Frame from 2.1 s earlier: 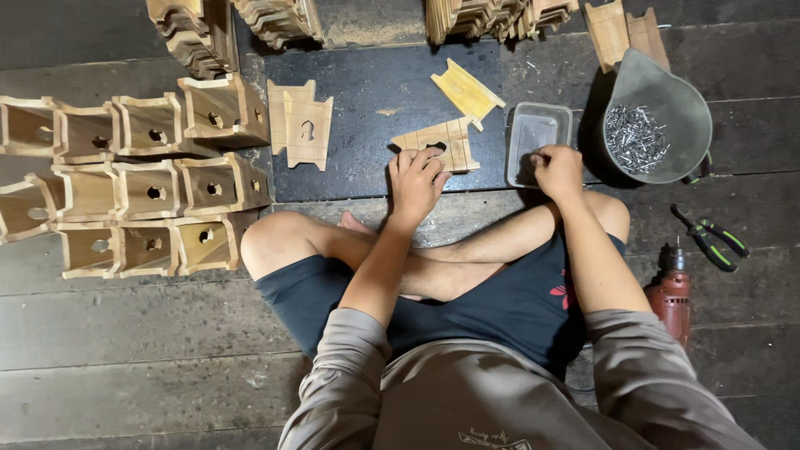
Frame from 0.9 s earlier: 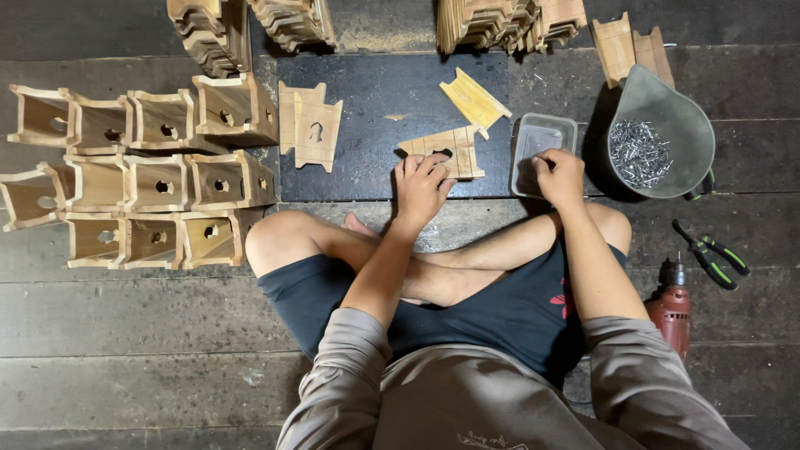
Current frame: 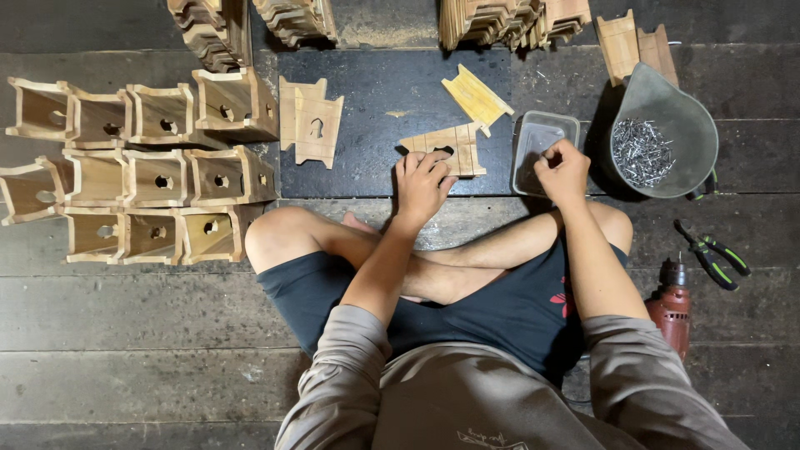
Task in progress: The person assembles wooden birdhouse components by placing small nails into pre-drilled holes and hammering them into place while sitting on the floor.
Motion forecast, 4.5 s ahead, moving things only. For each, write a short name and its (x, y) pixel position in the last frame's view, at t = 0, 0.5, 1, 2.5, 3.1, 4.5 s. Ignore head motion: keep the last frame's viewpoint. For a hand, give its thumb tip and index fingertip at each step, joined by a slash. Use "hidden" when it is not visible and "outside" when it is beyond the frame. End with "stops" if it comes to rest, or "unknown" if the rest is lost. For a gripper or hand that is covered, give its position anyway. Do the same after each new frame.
small metal nail: hidden (492, 171) (485, 188) (474, 174) (471, 160) hidden
right hand: (544, 159)/(548, 157) (504, 174)/(493, 171) (494, 196)/(489, 191) (483, 178)/(476, 172) (483, 171)/(473, 159) (481, 175)/(474, 166)

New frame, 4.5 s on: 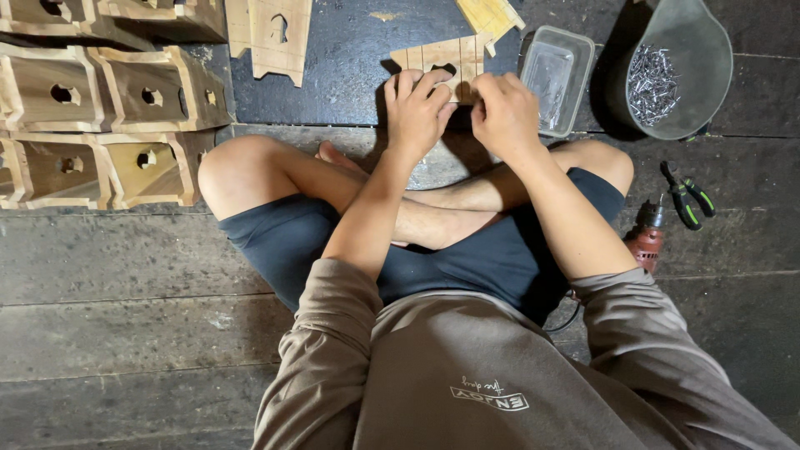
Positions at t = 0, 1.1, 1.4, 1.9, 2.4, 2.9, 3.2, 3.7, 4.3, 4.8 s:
claw hammer with red and black handle: hidden hidden hidden hidden hidden (534, 121) (509, 115) (532, 113) (506, 112) (555, 113)
right hand: (486, 104)/(480, 93) (467, 110)/(471, 85) (607, 160)/(625, 143) (601, 246)/(633, 241) (571, 239)/(575, 240) (517, 147)/(535, 115) (499, 136)/(509, 109) (519, 130)/(523, 119) (502, 136)/(508, 109) (535, 134)/(542, 117)

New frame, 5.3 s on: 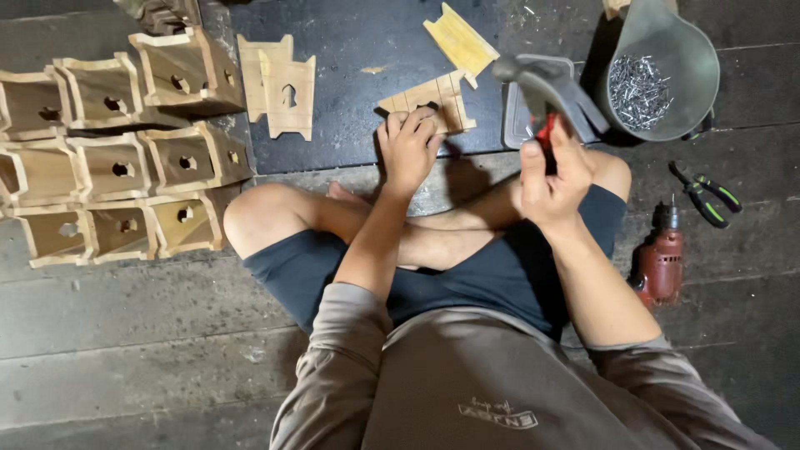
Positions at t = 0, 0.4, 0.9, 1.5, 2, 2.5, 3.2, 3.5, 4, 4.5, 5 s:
claw hammer with red and black handle: (545, 119) (522, 143) (514, 151) (469, 185) stops
left hand: (442, 138)/(432, 133) (439, 137)/(433, 132) (437, 134)/(438, 129) (417, 126)/(407, 113) (415, 137)/(406, 129) (411, 138)/(401, 129) (411, 139)/(401, 130) (414, 137)/(403, 129) (413, 137)/(402, 127) (414, 136)/(402, 124) (422, 130)/(408, 122)
right hand: (527, 146)/(543, 120) (505, 162)/(515, 142) (510, 164)/(515, 152) (519, 139)/(526, 134) (538, 133)/(542, 125) (536, 140)/(536, 128) (522, 155)/(528, 138) (519, 133)/(524, 129) (540, 117)/(543, 109) (544, 115)/(542, 106) (542, 111)/(539, 102)

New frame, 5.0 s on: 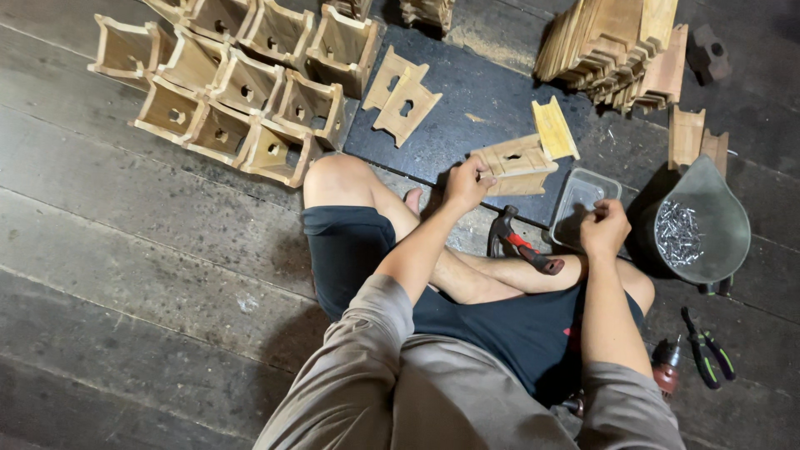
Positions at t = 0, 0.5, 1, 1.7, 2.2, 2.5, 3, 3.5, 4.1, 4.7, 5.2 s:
wooden birdhouse panel assembly with keyhole cutout: (514, 164) (533, 168) (527, 177) (531, 173) (531, 167) (530, 169) (533, 167) stops
claw hammer with red and black handle: (516, 241) (516, 241) (516, 241) (516, 241) (516, 241) (516, 241) (524, 236) (532, 232) (537, 202) (536, 199) (542, 193)
small metal nail: (592, 209) (528, 178) hidden hidden hidden hidden hidden hidden hidden hidden hidden
left hand: (495, 180)/(486, 169) (501, 193)/(495, 180) stops
right hand: (596, 213)/(597, 204) (533, 181)/(532, 177) (531, 183)/(529, 180) (523, 183)/(523, 182) (521, 183)/(515, 182) (520, 189)/(513, 189) (523, 184)/(511, 183) (534, 241)/(537, 242) (541, 213)/(536, 200) (540, 211)/(537, 198) (546, 208)/(543, 194)

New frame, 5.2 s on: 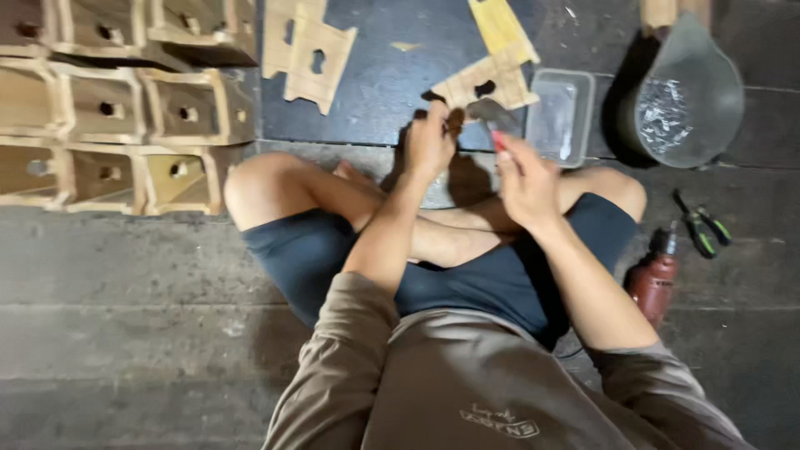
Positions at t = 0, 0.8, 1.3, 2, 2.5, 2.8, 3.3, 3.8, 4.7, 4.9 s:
wooden birdhouse panel assembly with keyhole cutout: (485, 86) (485, 89) (482, 98) (487, 99) (487, 111) (492, 138) (492, 136) (490, 138) (497, 135) (496, 135)
claw hammer with red and black handle: (498, 135) (516, 136) (528, 161) (558, 164) (566, 182) (525, 164) (490, 142) (498, 142) (488, 134) (486, 139)
left hand: (447, 127)/(446, 117) (452, 134)/(448, 117) (458, 130)/(446, 121) (457, 135)/(445, 126) (461, 136)/(451, 128) (453, 131)/(444, 124) (451, 134)/(444, 126) (455, 135)/(444, 128) stops
right hand: (505, 155)/(499, 136) (515, 160)/(511, 170) (513, 198)/(535, 161) (534, 196)/(565, 163) (545, 208)/(580, 176) (517, 194)/(534, 166) (487, 168)/(497, 144) (495, 167)/(506, 142) (485, 158)/(493, 141) (482, 162)/(488, 143)

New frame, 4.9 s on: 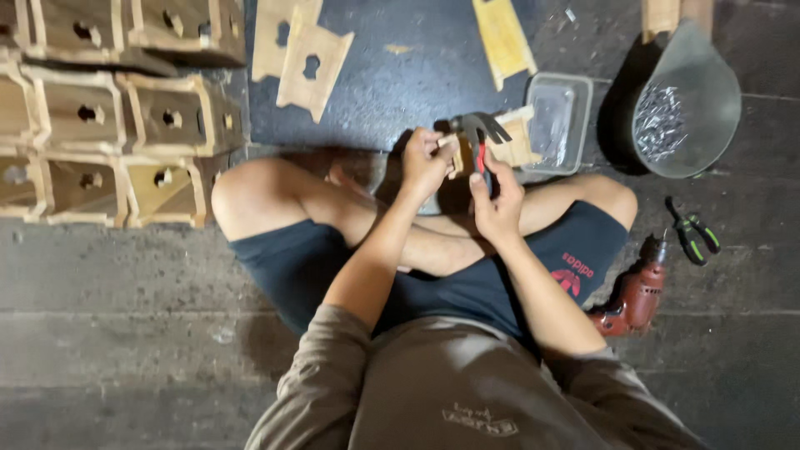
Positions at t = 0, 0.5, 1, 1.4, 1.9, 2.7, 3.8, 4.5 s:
wooden birdhouse panel assembly with keyhole cutout: (492, 141) (476, 94) (474, 94) (470, 86) (473, 91) (491, 136) (464, 117) (484, 95)
claw hammer with red and black handle: (481, 153) (526, 135) (520, 143) (486, 152) (510, 134) (492, 116) (506, 134) (533, 152)
left hand: (453, 143)/(440, 134) (451, 139)/(442, 131) (450, 140)/(440, 131) (447, 135)/(439, 130) (454, 131)/(442, 121) (450, 139)/(452, 132) (461, 136)/(462, 132) (449, 130)/(446, 119)
right hand: (477, 174)/(484, 155) (516, 167)/(534, 137) (521, 162)/(531, 147) (482, 172)/(489, 156) (508, 166)/(517, 131) (510, 137)/(494, 113) (508, 164)/(512, 138) (527, 182)/(540, 161)

